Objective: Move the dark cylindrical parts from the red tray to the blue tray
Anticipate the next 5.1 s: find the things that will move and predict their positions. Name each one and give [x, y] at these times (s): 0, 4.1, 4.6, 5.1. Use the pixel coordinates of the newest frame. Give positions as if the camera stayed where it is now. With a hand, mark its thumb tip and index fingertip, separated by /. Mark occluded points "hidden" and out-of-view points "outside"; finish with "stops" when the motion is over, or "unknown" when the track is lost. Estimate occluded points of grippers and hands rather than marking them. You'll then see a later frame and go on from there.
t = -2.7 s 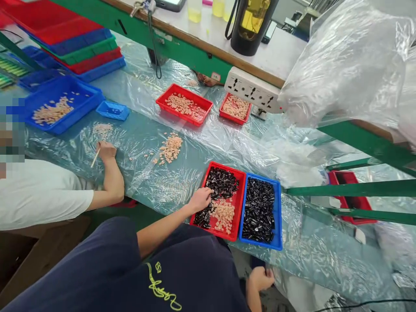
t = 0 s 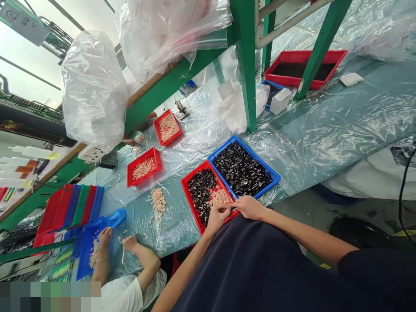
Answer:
left hand: [232, 209]/[234, 212] [181, 206]/[179, 202] [222, 244]/[218, 243] [218, 257]/[216, 258]

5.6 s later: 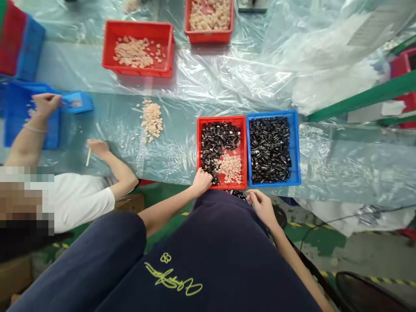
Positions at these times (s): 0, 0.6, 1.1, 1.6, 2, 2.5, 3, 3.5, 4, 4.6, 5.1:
dark cylindrical part: hidden hidden [223, 173] [251, 182] [250, 182] [247, 191] [254, 184] [272, 185] hidden hidden hidden
dark cylindrical part: hidden hidden hidden hidden hidden hidden hidden hidden [250, 183] [251, 189] [270, 184]
left hand: [213, 182]/[211, 177] [212, 177]/[212, 172] [230, 177]/[224, 180] [248, 182]/[247, 189] [242, 184]/[244, 182] [242, 195]/[246, 189] [244, 181]/[247, 182] [250, 185]/[253, 180] [251, 184]/[253, 187] [250, 186]/[245, 194] [239, 186]/[237, 188]
right hand: [250, 194]/[246, 195] [258, 199]/[258, 202] [239, 170]/[233, 168] [246, 173]/[248, 184] [246, 185]/[242, 184] [246, 193]/[240, 190] [251, 185]/[246, 184] [272, 174]/[264, 171] [253, 178]/[241, 176] [249, 180]/[245, 186] [265, 185]/[262, 187]

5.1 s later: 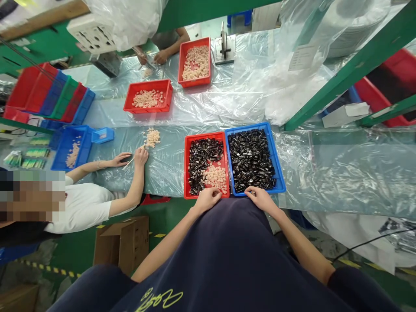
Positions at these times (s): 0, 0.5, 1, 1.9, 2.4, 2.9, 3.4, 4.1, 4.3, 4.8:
dark cylindrical part: hidden hidden hidden hidden hidden hidden hidden [234, 186] [227, 191] [223, 193]
left hand: [220, 194]/[219, 197] [210, 202]/[209, 199] [207, 202]/[206, 199] [227, 193]/[232, 192] [226, 195]/[229, 195] [225, 195]/[228, 195] [218, 186]/[219, 182] [234, 193]/[238, 184] [227, 192]/[233, 190] [219, 195]/[224, 191]
right hand: [246, 192]/[244, 195] [225, 190]/[224, 191] [222, 194]/[222, 197] [228, 194]/[225, 193] [227, 193]/[225, 193] [229, 193]/[226, 193] [248, 175]/[251, 171] [233, 170]/[226, 177] [226, 182]/[220, 185] [222, 194]/[221, 195]

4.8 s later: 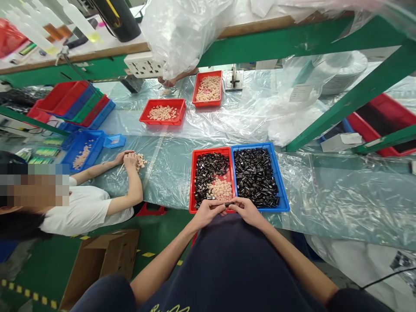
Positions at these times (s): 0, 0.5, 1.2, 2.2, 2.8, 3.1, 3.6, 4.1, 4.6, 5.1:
dark cylindrical part: [229, 205] [229, 205] [246, 197] hidden hidden hidden hidden hidden hidden hidden
dark cylindrical part: hidden hidden hidden [229, 196] [227, 204] [237, 200] hidden hidden hidden hidden
dark cylindrical part: hidden hidden hidden hidden hidden hidden hidden [231, 194] [229, 201] [227, 203]
left hand: [226, 206]/[231, 204] [225, 206]/[228, 207] [231, 197]/[232, 198] [229, 196]/[230, 194] [224, 204]/[226, 203] [229, 196]/[230, 198] [213, 185]/[212, 182] [230, 194]/[233, 192] [227, 199]/[226, 201] [227, 202]/[222, 202]
right hand: [229, 205]/[227, 207] [229, 205]/[227, 206] [242, 194]/[240, 193] [229, 198]/[223, 195] [229, 205]/[225, 204] [237, 199]/[233, 199] [254, 192]/[252, 185] [232, 196]/[226, 195] [228, 203]/[224, 203] [225, 205]/[223, 204]

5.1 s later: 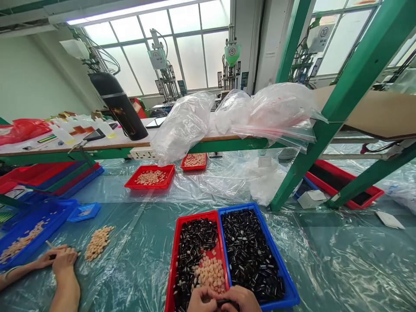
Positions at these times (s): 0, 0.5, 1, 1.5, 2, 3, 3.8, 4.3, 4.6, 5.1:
dark cylindrical part: [222, 302] [249, 270] hidden hidden hidden hidden hidden hidden hidden hidden
dark cylindrical part: hidden hidden hidden [222, 275] [226, 308] [238, 295] hidden hidden hidden hidden
dark cylindrical part: hidden hidden hidden hidden hidden hidden hidden hidden [207, 300] outside
left hand: [223, 300]/[216, 301] [226, 283]/[225, 281] [206, 245]/[212, 245] [221, 281]/[226, 275] [218, 311]/outside [217, 284]/[223, 290] [198, 294]/[197, 288] [205, 295]/[203, 285] [213, 304]/[212, 296] outside
right hand: [220, 306]/[218, 304] [244, 271]/[242, 266] [248, 267]/[245, 257] [226, 277]/[218, 272] [231, 311]/[221, 310] [236, 295]/[228, 294] [255, 264]/[255, 267] [223, 273]/[222, 265] [219, 299]/[213, 281] outside

